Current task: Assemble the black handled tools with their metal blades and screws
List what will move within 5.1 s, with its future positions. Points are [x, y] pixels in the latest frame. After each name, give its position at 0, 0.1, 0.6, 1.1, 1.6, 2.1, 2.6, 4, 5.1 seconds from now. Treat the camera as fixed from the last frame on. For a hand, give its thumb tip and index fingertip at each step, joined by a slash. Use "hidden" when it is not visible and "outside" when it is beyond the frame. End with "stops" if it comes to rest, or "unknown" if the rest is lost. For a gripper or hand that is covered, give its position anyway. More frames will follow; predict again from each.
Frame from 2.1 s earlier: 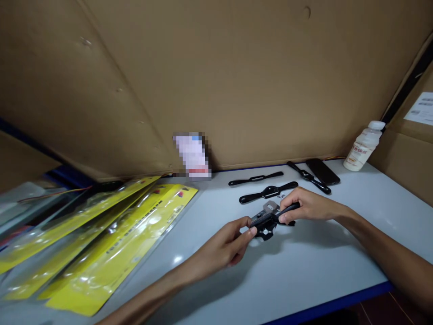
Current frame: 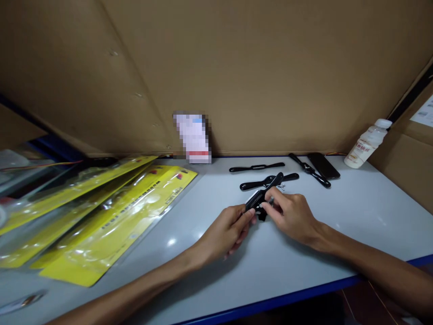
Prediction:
right hand: [265, 203]/[263, 205] [266, 208]/[256, 209] [273, 211]/[256, 215] [275, 209]/[260, 212] [275, 211]/[256, 215] [259, 210]/[263, 210] [265, 211]/[261, 214] [261, 210]/[260, 212] [264, 204]/[261, 208]

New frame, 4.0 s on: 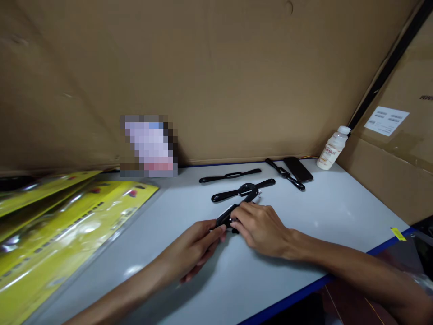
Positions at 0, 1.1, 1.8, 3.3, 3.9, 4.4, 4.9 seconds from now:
black two-handled spokeshave body: [229, 215] [225, 216] [228, 208] [200, 189] [217, 185] [237, 179] [244, 176]
left hand: [233, 225]/[222, 240] [231, 223]/[223, 238] [228, 219]/[221, 235] [193, 198]/[187, 204] [206, 190]/[199, 200] [231, 179]/[221, 188] [238, 174]/[226, 180]
right hand: [233, 222]/[233, 224] [235, 216]/[233, 221] [253, 200]/[253, 202] [258, 199]/[270, 206] [292, 182]/[293, 181] [300, 180]/[293, 178] [297, 180]/[292, 177]

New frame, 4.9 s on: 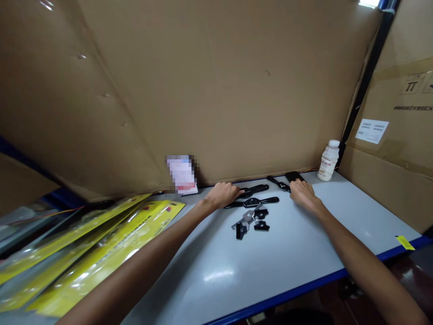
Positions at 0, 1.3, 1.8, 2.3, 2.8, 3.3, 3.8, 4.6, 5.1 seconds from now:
black two-handled spokeshave body: [284, 186] [284, 186] [281, 186] [280, 183] [247, 212] [238, 204] [243, 209] [239, 210] [238, 210]
right hand: [296, 191]/[292, 190] [288, 192]/[292, 195] [287, 194]/[289, 194] [282, 183]/[286, 190] [259, 211]/[265, 214] [252, 194]/[258, 201] [246, 218]/[248, 221] [244, 219]/[242, 215] [250, 217]/[240, 222]

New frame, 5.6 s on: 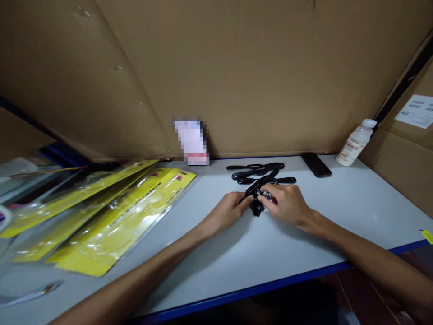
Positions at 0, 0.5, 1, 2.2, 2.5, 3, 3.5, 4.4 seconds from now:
black two-handled spokeshave body: [256, 187] [257, 187] [256, 187] [257, 187] [257, 187] [258, 191] [258, 191] [232, 167]
black cap plate: hidden hidden hidden hidden hidden hidden [274, 199] [271, 216]
left hand: [255, 197]/[245, 210] [256, 198]/[246, 210] [255, 198]/[244, 210] [255, 198]/[243, 209] [255, 198]/[244, 210] [253, 200]/[247, 211] [253, 199]/[245, 211] [230, 174]/[226, 188]
right hand: [262, 195]/[260, 193] [270, 198]/[259, 201] [270, 200]/[256, 202] [273, 197]/[261, 201] [262, 198]/[256, 197] [265, 201]/[260, 204] [272, 199]/[270, 203] [289, 168]/[289, 174]

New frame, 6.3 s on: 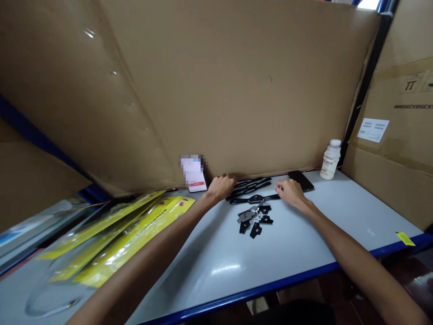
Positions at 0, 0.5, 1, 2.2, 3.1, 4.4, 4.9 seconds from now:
black two-handled spokeshave body: [256, 199] [256, 199] [256, 199] [256, 197] [241, 202] [229, 196] [219, 197]
right hand: [276, 187]/[277, 190] [279, 182]/[283, 191] [278, 182]/[283, 191] [271, 197]/[270, 195] [257, 198]/[250, 198] [268, 184]/[268, 189] [249, 219]/[244, 216]

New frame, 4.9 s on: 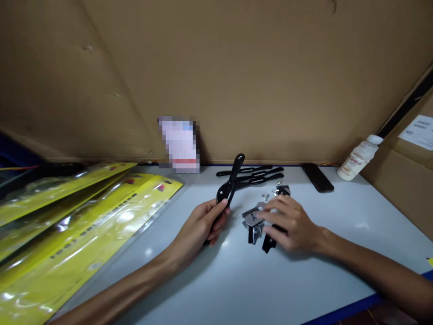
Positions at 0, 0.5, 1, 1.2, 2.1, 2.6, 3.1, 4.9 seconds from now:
black two-handled spokeshave body: [226, 192] [224, 193] [226, 193] [226, 193] [228, 194] [229, 195] [230, 194] [226, 227]
flat steel blade: hidden hidden hidden hidden [285, 189] [287, 194] [287, 198] [283, 206]
right hand: [265, 227]/[257, 220] [276, 199]/[267, 192] [280, 194]/[271, 192] [280, 194]/[269, 189] [282, 193]/[283, 186] [285, 197]/[289, 190] [288, 203]/[289, 198] [417, 147]/outside

